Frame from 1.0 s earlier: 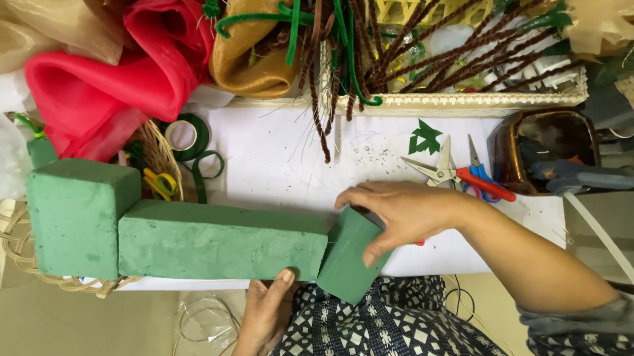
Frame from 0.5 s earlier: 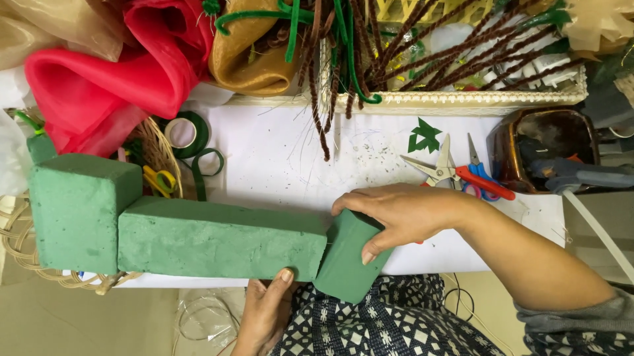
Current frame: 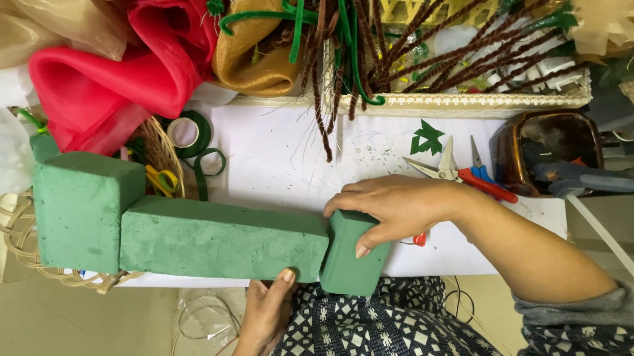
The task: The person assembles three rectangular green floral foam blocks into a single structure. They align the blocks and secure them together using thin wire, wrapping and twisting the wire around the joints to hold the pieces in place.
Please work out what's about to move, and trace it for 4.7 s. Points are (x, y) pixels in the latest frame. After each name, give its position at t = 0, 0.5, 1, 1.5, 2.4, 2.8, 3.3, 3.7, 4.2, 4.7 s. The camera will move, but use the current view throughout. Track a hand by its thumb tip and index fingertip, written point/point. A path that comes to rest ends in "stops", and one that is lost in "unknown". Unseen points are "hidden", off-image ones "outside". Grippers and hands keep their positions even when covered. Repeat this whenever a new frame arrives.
small green floral foam block: (355, 253) (348, 251) (348, 252) (350, 254) (353, 261) (354, 265) (351, 264) (350, 268) stops
chunky green floral foam block: (88, 212) (90, 212) (91, 209) (81, 212) (84, 201) (75, 216) (73, 214) (76, 211) (83, 206) (80, 207)
left hand: (294, 276)/(282, 305) (296, 273)/(269, 299) (296, 276)/(303, 291) (301, 274)/(278, 308) (301, 274)/(274, 306) (299, 278)/(275, 309) (297, 276)/(269, 308) (298, 278)/(281, 308) (302, 280)/(285, 308) (297, 281)/(269, 310)
right hand: (358, 254)/(328, 218) (348, 252)/(321, 209) (348, 255)/(323, 205) (357, 257)/(328, 203) (362, 263)/(341, 224) (366, 266)/(343, 230) (357, 266)/(342, 230) (356, 268)/(336, 234) (340, 240)/(330, 231) (337, 244)/(331, 233)

